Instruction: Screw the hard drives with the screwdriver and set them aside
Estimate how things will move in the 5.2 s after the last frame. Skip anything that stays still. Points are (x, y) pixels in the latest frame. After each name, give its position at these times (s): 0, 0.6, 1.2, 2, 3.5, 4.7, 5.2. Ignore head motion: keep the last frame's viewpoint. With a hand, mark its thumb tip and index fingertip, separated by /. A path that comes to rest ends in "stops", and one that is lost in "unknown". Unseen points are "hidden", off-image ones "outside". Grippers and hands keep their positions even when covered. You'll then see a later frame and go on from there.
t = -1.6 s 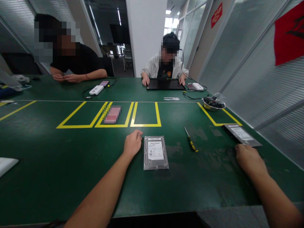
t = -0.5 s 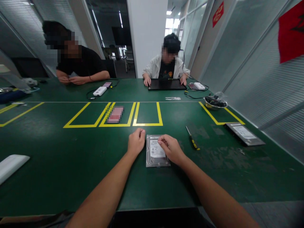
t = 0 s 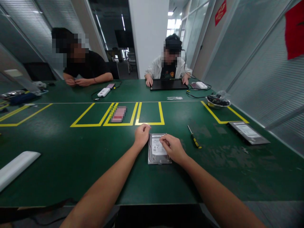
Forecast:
silver hard drive with white label: (159, 149) (159, 149) (159, 149) (159, 149) (159, 140) stops
left hand: (149, 126)/(151, 129) (156, 143)/(157, 141) (158, 144)/(160, 143) (154, 142)/(154, 144) (151, 138)/(151, 139) (151, 146)/(152, 147) (151, 148)/(152, 150)
right hand: (162, 141)/(160, 142) (160, 145)/(163, 141) (159, 145)/(164, 140) (158, 149)/(157, 145) (161, 156)/(154, 144) (161, 153)/(155, 142) (162, 153)/(156, 141)

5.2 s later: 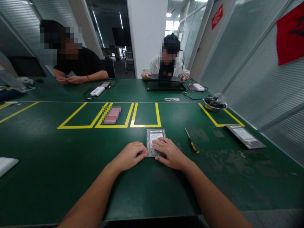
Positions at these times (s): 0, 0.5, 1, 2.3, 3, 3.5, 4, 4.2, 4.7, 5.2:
black and yellow screwdriver: (192, 144) (192, 144) (192, 144) (192, 144) (192, 144) (192, 144) (192, 144) (189, 137) (189, 134) (179, 130)
left hand: (146, 154)/(148, 156) (147, 155)/(148, 158) (147, 156)/(148, 159) (146, 157)/(148, 158) (146, 157)/(148, 158) (153, 146)/(152, 147) (148, 151)/(148, 152) (147, 155)/(147, 155) (147, 157)/(148, 158) (146, 157)/(147, 158)
right hand: (158, 159)/(151, 146) (158, 159)/(151, 146) (158, 159)/(151, 145) (189, 141)/(190, 136) (191, 142)/(191, 138) (191, 142)/(190, 137) (191, 142)/(190, 138) (192, 142)/(190, 138) (191, 139)/(190, 134) (182, 132)/(185, 126)

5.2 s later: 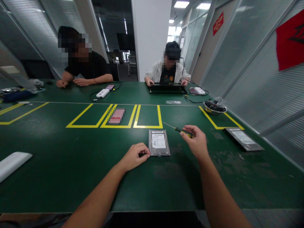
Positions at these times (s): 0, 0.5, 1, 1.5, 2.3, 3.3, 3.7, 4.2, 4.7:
black and yellow screwdriver: (180, 130) (178, 131) (166, 134) (163, 137) (158, 140) (156, 140) (152, 141) stops
right hand: (182, 132)/(185, 127) (183, 127)/(187, 122) (167, 131)/(168, 120) (166, 132)/(167, 123) (160, 138)/(160, 129) (155, 139)/(155, 130) (152, 139)/(148, 132) stops

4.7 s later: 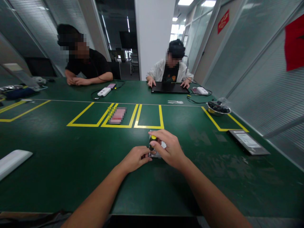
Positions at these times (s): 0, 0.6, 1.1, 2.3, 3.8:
black and yellow screwdriver: (152, 143) (151, 144) (152, 142) (155, 142) (193, 154)

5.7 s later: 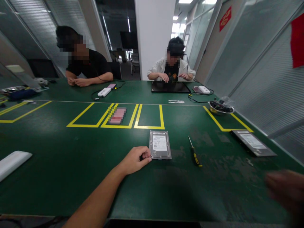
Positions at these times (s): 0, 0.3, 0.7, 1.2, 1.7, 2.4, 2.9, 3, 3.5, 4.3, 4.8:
black and yellow screwdriver: (195, 155) (194, 152) (197, 136) (163, 140) (160, 144) (158, 144) (156, 145) (155, 145) (151, 144) stops

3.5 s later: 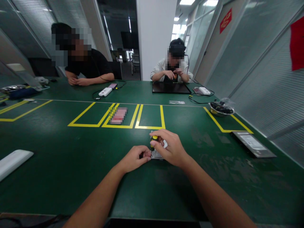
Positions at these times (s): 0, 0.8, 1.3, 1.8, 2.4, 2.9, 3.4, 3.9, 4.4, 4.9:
right hand: (153, 143)/(150, 136) (155, 142)/(151, 136) (155, 144)/(151, 138) (157, 142)/(152, 136) (157, 142)/(154, 137) (158, 143)/(154, 137) (159, 145)/(155, 139) stops

